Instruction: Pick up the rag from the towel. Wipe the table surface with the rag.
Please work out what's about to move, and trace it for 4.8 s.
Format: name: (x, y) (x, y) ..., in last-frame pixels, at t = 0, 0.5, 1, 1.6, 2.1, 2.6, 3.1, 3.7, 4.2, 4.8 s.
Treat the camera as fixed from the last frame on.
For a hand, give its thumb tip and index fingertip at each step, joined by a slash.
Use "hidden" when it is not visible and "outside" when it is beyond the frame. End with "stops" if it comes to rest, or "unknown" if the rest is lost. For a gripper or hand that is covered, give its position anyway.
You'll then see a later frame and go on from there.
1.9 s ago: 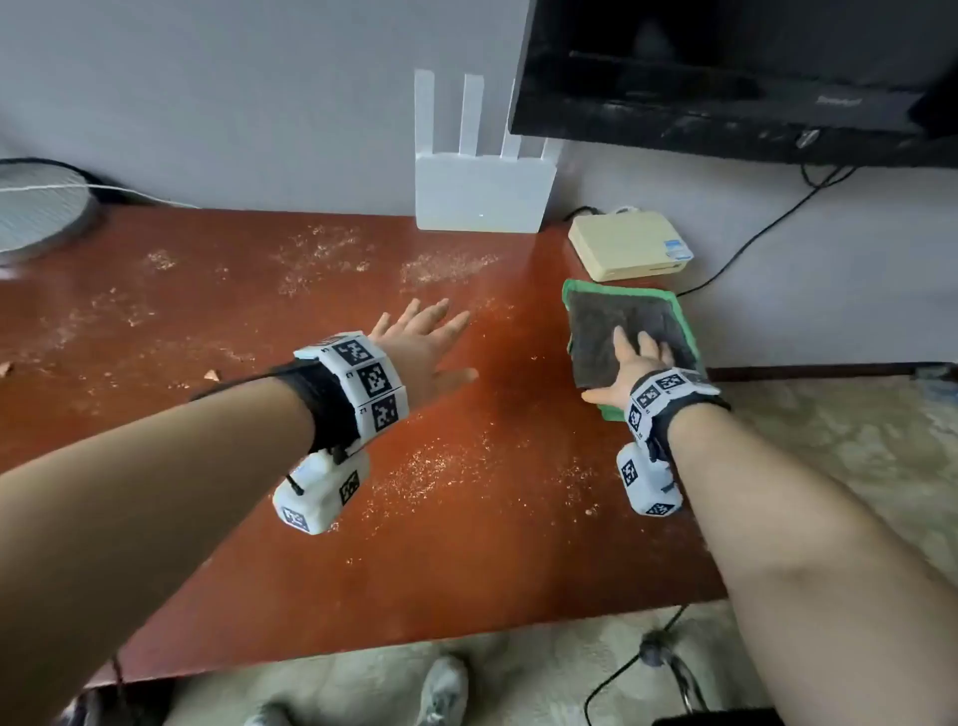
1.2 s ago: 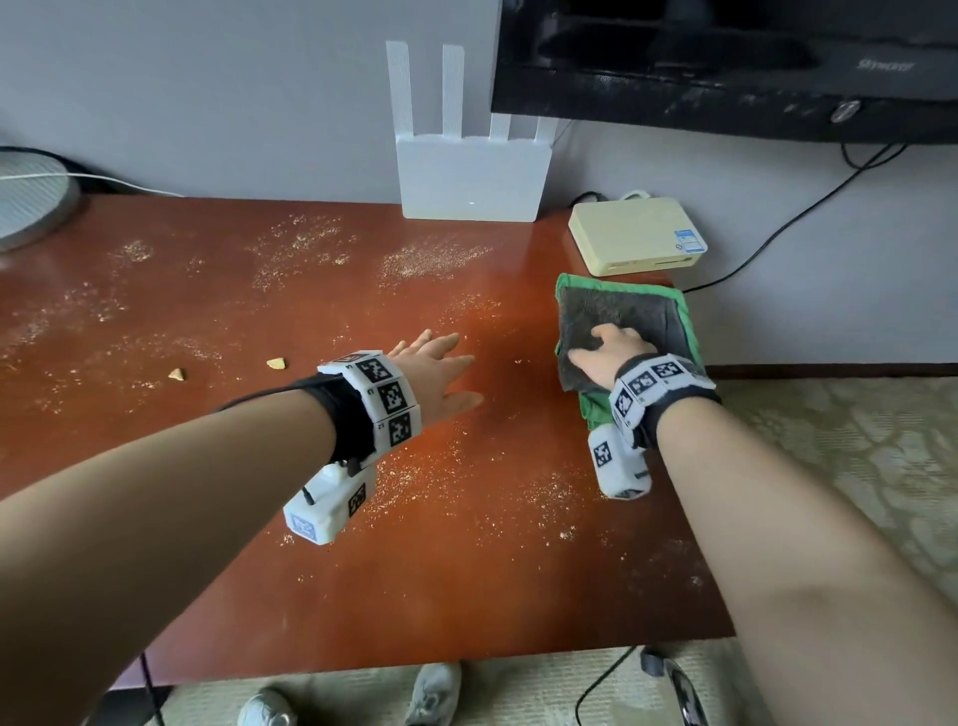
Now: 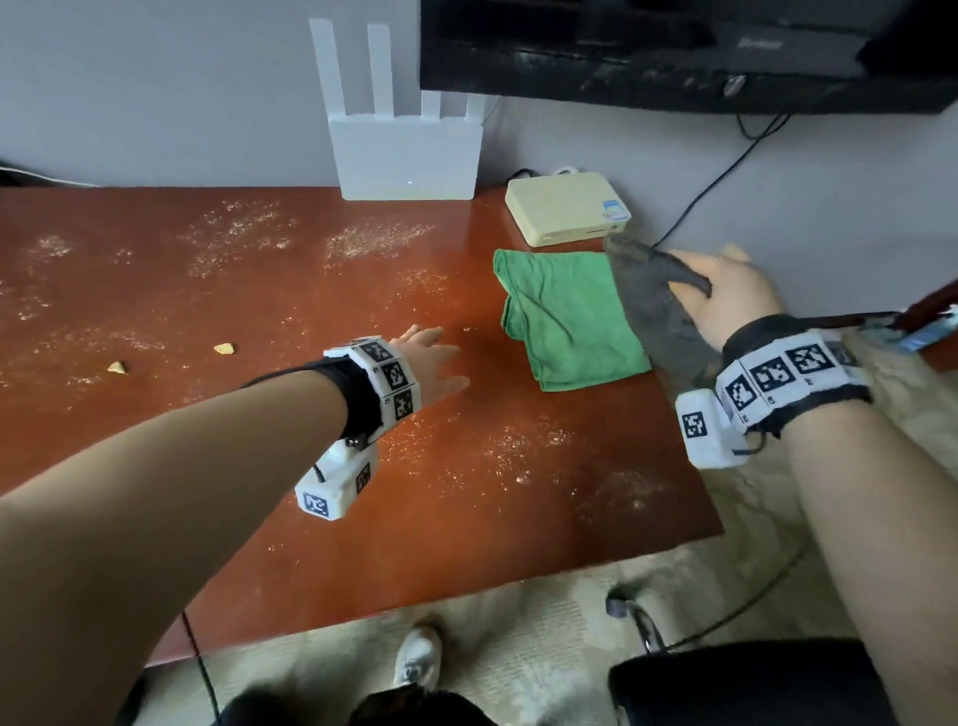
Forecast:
dark gray rag: (659, 304) (625, 459) (669, 435) (665, 475) (646, 428) (629, 435) (572, 449) (642, 452) (519, 494) (485, 515)
left hand: (469, 377)/(460, 343) (444, 470)/(444, 409) (445, 478)/(442, 420) (447, 480)/(443, 421) (448, 480)/(444, 420) (451, 497)/(442, 419) (429, 526)/(413, 426) (429, 548)/(413, 431) stops
right hand: (678, 282)/(659, 251) (578, 470)/(603, 432) (667, 441)/(676, 421) (649, 483)/(660, 462) (632, 439)/(645, 418) (637, 437)/(645, 405) (601, 431)/(586, 395) (661, 461)/(663, 419) (548, 458)/(505, 429) (513, 486)/(467, 464)

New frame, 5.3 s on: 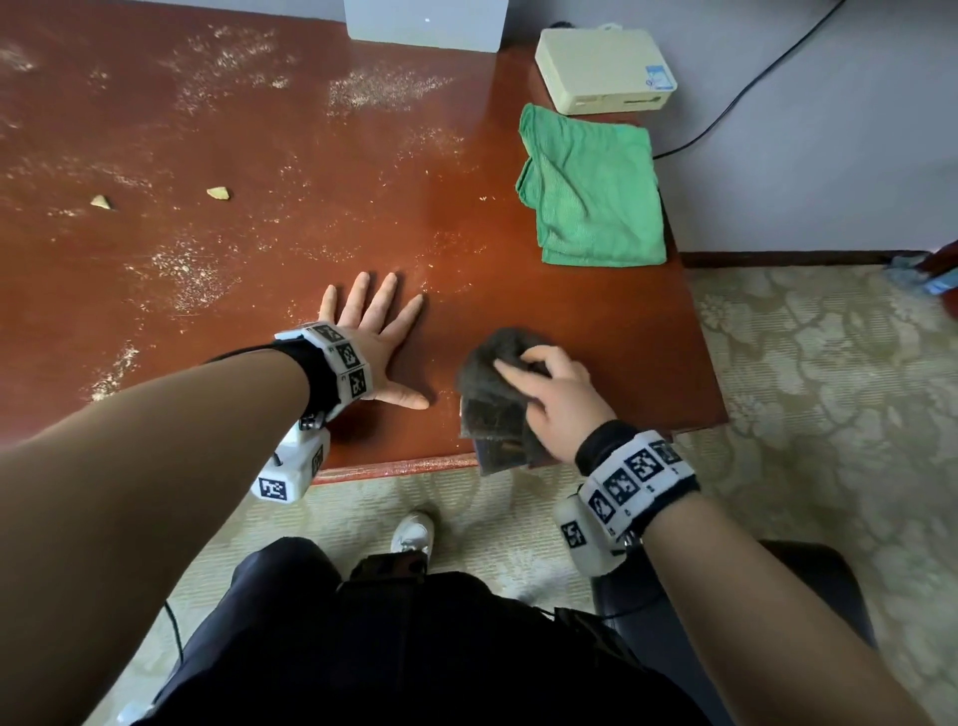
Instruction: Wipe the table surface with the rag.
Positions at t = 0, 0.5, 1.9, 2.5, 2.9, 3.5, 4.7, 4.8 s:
dark gray rag: (504, 398) (532, 393) (650, 354) (472, 341) (513, 276) (489, 241) (411, 190) (372, 223)
left hand: (431, 406)/(419, 296) (431, 404)/(417, 302) (416, 421)/(404, 325) (340, 409)/(315, 326) (312, 388)/(292, 328) (325, 396)/(289, 315) (346, 304)/(320, 210) (348, 299)/(319, 205)
right hand: (541, 393)/(501, 355) (564, 413)/(542, 358) (666, 387)/(664, 339) (466, 361)/(466, 314) (534, 291)/(522, 246) (493, 270)/(481, 224) (407, 213)/(403, 184) (397, 230)/(362, 212)

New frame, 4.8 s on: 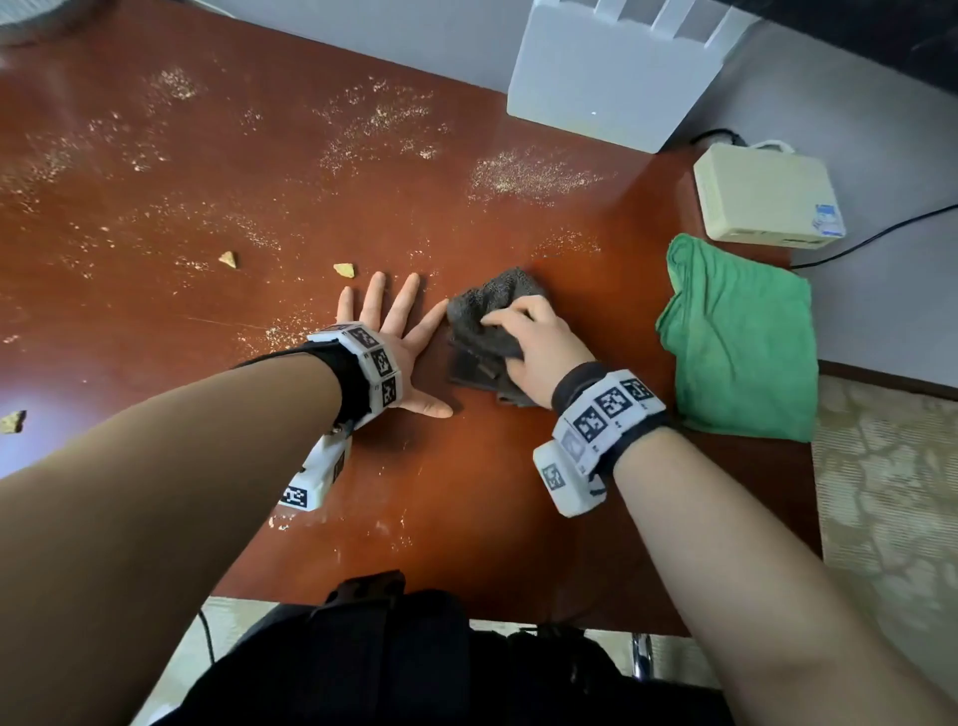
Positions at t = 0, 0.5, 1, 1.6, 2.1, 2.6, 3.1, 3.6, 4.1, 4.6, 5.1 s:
dark gray rag: (494, 332) (534, 279) (635, 236) (624, 219) (652, 193) (606, 161) (477, 184) (494, 209) (460, 248) (433, 229) (577, 172)
left hand: (453, 414)/(444, 300) (455, 408)/(446, 292) (460, 401)/(447, 287) (463, 393)/(447, 281) (470, 376)/(448, 266) (465, 379)/(448, 268) (465, 379)/(448, 267) (464, 379)/(447, 267) (413, 382)/(433, 280) (348, 309)/(288, 210) (353, 316)/(310, 206)
right hand: (519, 348)/(486, 317) (508, 306)/(523, 288) (629, 266)/(633, 234) (603, 244)/(619, 217) (636, 223)/(649, 211) (616, 174)/(610, 160) (505, 178)/(482, 181) (519, 215)/(493, 179) (489, 272)/(462, 231) (455, 268)/(423, 219) (567, 213)/(570, 167)

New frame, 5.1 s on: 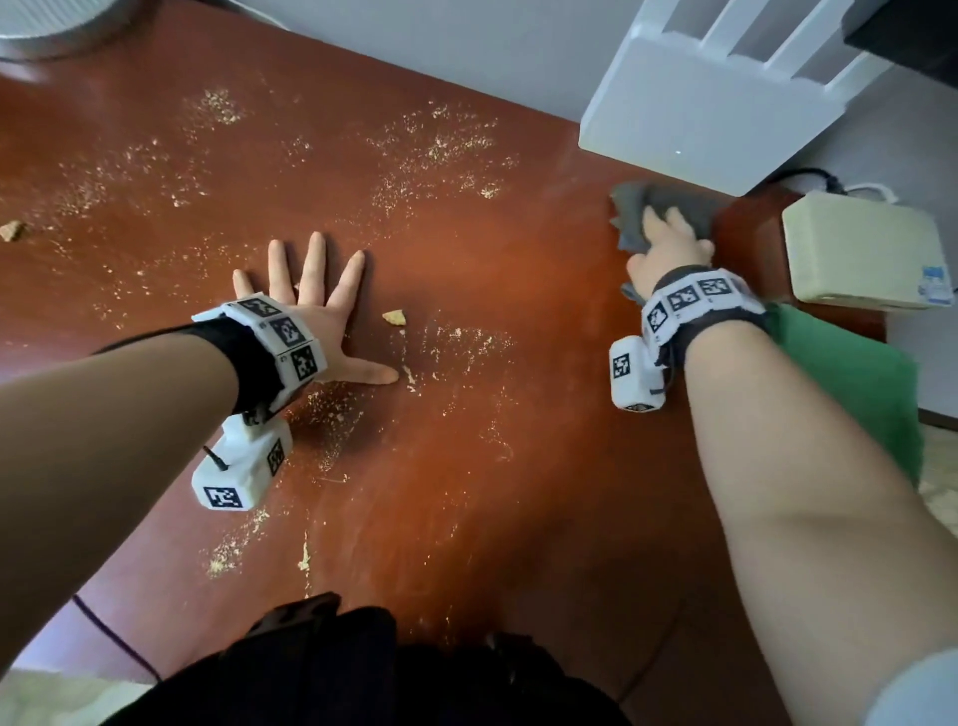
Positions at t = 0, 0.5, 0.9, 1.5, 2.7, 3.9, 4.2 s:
dark gray rag: (656, 222) (653, 228) (548, 213) (532, 147) (471, 91) (479, 152) (522, 106)
left hand: (402, 380)/(360, 253) (403, 380)/(361, 253) (405, 376)/(362, 251) (320, 307)/(304, 184) (297, 283)/(281, 169) stops
right hand: (640, 266)/(646, 213) (637, 261)/(633, 229) (574, 230)/(563, 182) (533, 174)/(545, 129) (463, 129)/(463, 88) (473, 190)/(469, 147) (502, 134)/(523, 93)

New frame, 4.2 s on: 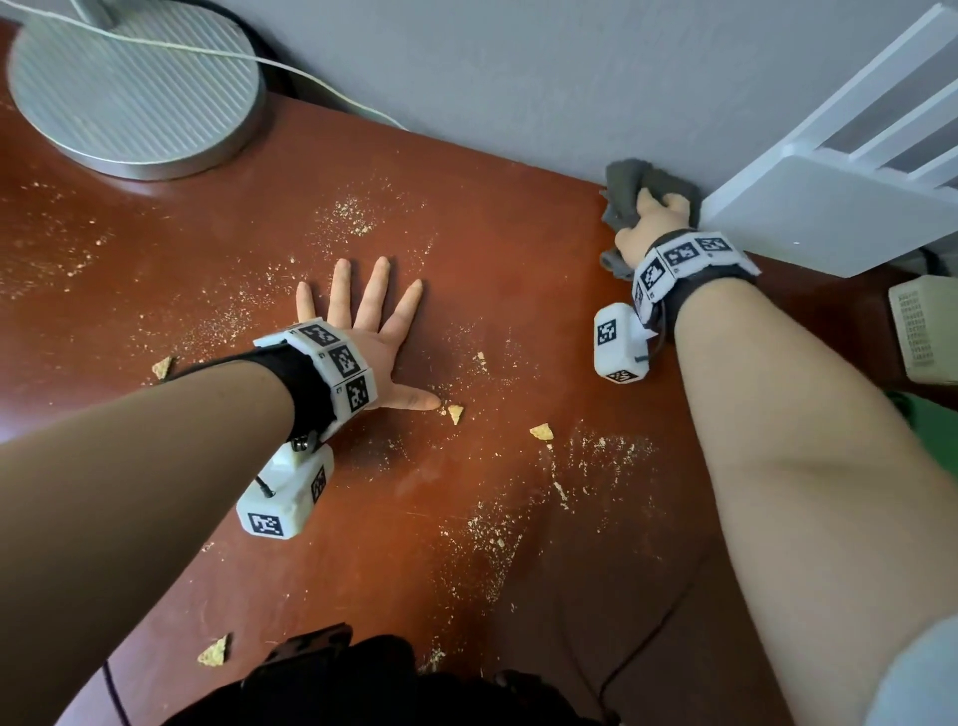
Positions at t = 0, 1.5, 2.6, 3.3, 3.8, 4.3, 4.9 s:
dark gray rag: (644, 202) (427, 293) (307, 271) (281, 325) (289, 372) (433, 149) (361, 213)
left hand: (444, 403)/(415, 280) (315, 362)/(263, 234) (208, 338)/(159, 246) (212, 369)/(154, 244) stops
right hand: (624, 231)/(640, 187) (468, 289)/(407, 261) (356, 288)/(286, 276) (316, 310)/(272, 321) (352, 389)/(260, 391) (416, 198)/(420, 141) (405, 219)/(350, 170)

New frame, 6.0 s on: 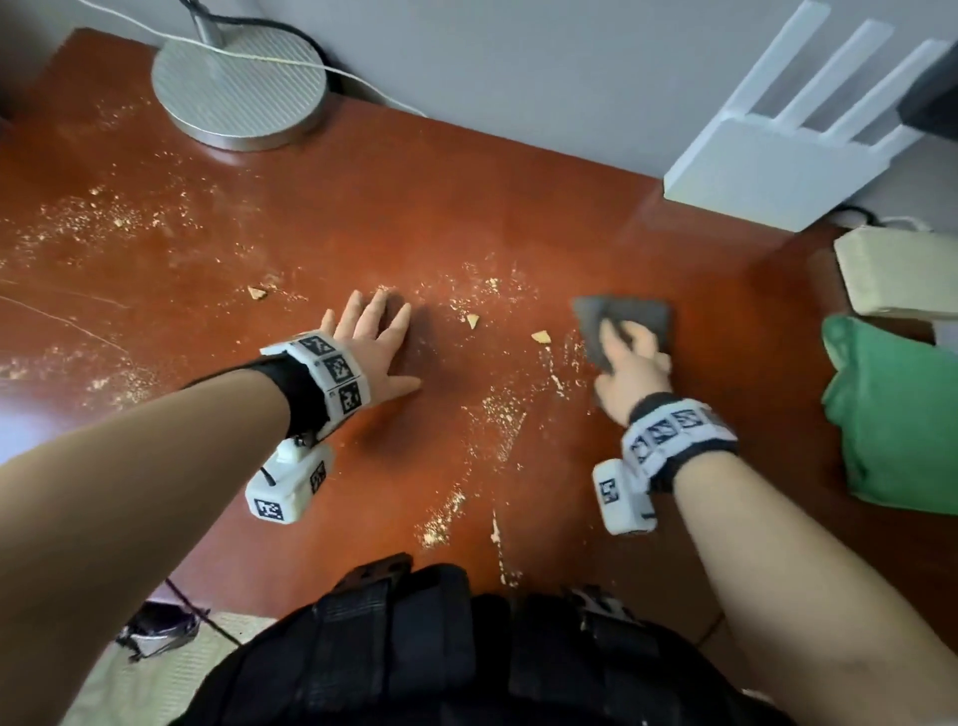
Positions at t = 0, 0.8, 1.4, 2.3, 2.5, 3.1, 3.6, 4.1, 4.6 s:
dark gray rag: (623, 329) (542, 390) (587, 305) (422, 304) (487, 283) (531, 406) (643, 443) (619, 449) (710, 439)
left hand: (421, 379)/(407, 303) (460, 436)/(423, 363) (458, 436)/(423, 362) (460, 443)/(420, 361) (461, 445)/(421, 361) (445, 468)/(420, 378) (405, 481)/(346, 394) (406, 479)/(350, 390) (421, 476)/(358, 388)
right hand: (608, 374)/(598, 321) (574, 430)/(535, 378) (588, 348)/(577, 289) (444, 331)/(423, 276) (519, 295)/(505, 240) (574, 421)/(528, 380) (621, 474)/(613, 408) (625, 437)/(629, 376) (705, 431)/(735, 388)

